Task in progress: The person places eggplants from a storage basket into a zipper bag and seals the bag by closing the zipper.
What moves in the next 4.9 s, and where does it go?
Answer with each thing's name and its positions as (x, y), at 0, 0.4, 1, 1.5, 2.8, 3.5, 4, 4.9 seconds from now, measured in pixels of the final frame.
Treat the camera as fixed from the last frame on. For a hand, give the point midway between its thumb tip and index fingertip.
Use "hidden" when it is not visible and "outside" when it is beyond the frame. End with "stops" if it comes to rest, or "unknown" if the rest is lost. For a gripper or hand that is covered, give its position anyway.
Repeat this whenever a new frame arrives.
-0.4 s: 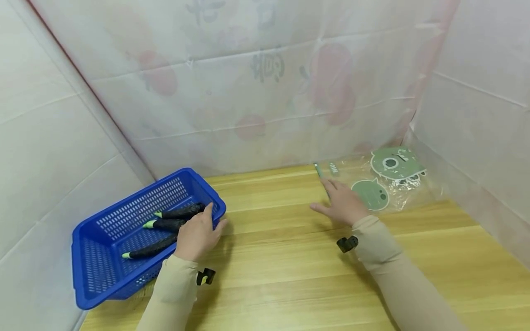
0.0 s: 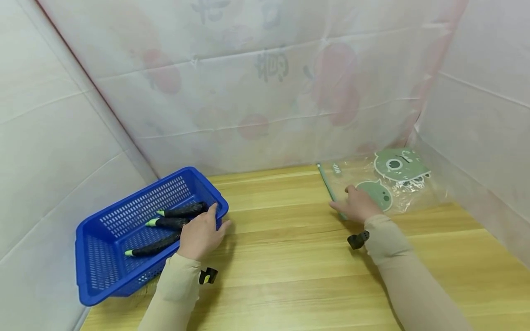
blue plastic basket: (148, 234) (149, 235) (148, 234) (150, 232) (190, 211) (192, 211) (211, 205) (210, 207)
clear zipper bag with green print: (382, 183) (382, 184) (379, 183) (369, 177) (369, 177) (353, 171) stops
dark eggplant with green stem: (185, 211) (185, 211) (183, 210) (183, 209) (221, 202) (222, 203) (241, 204) (242, 205)
dark eggplant with green stem: (170, 223) (170, 224) (167, 222) (168, 221) (204, 209) (207, 209) (224, 207) (224, 211)
left hand: (229, 214) (231, 216) (232, 218) (232, 217) (255, 226) (256, 228) (266, 238) (256, 228)
right hand: (346, 197) (349, 209) (349, 209) (341, 203) (344, 204) (334, 202) stops

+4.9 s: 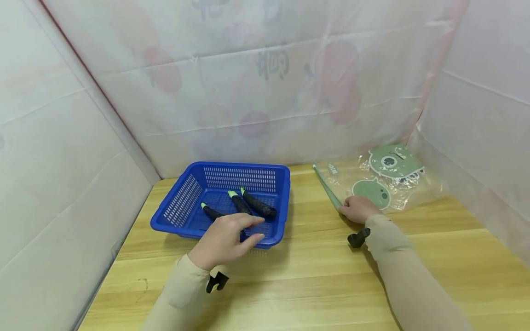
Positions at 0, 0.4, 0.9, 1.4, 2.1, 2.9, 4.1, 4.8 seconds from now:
left hand: (272, 231) (261, 209) (255, 182) (255, 183) (255, 192) (255, 197) (250, 204) (248, 204)

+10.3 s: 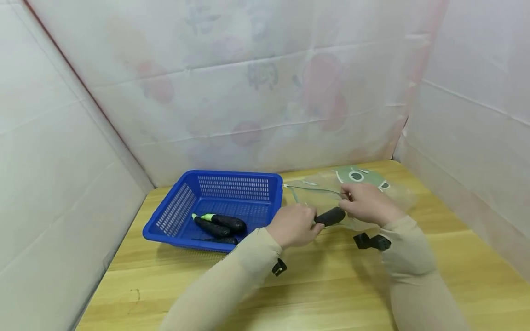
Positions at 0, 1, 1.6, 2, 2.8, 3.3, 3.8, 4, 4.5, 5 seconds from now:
clear zipper bag with green print: (348, 197) (339, 201) (336, 204) (333, 205) (329, 207) stops
dark eggplant with green stem: (327, 219) (342, 221) (342, 226) (340, 226) (328, 214) (320, 210) (321, 209) (323, 212) (326, 212) (328, 213)
left hand: (325, 227) (344, 228) (344, 240) (339, 242) (328, 237) (327, 237) (326, 235) (327, 235) (336, 237) (343, 242)
right hand: (354, 203) (359, 206) (357, 210) (354, 210) (349, 218) (350, 217) (350, 216) (351, 215) (352, 215) (354, 213)

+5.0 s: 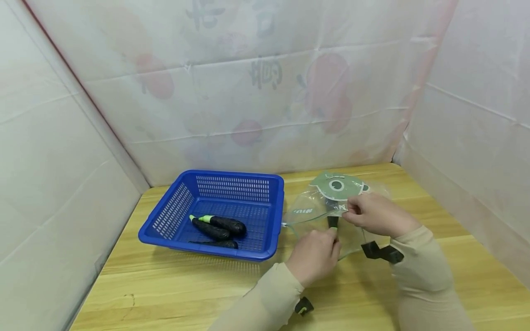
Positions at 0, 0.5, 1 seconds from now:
left hand: (347, 247) (353, 251) (310, 233)

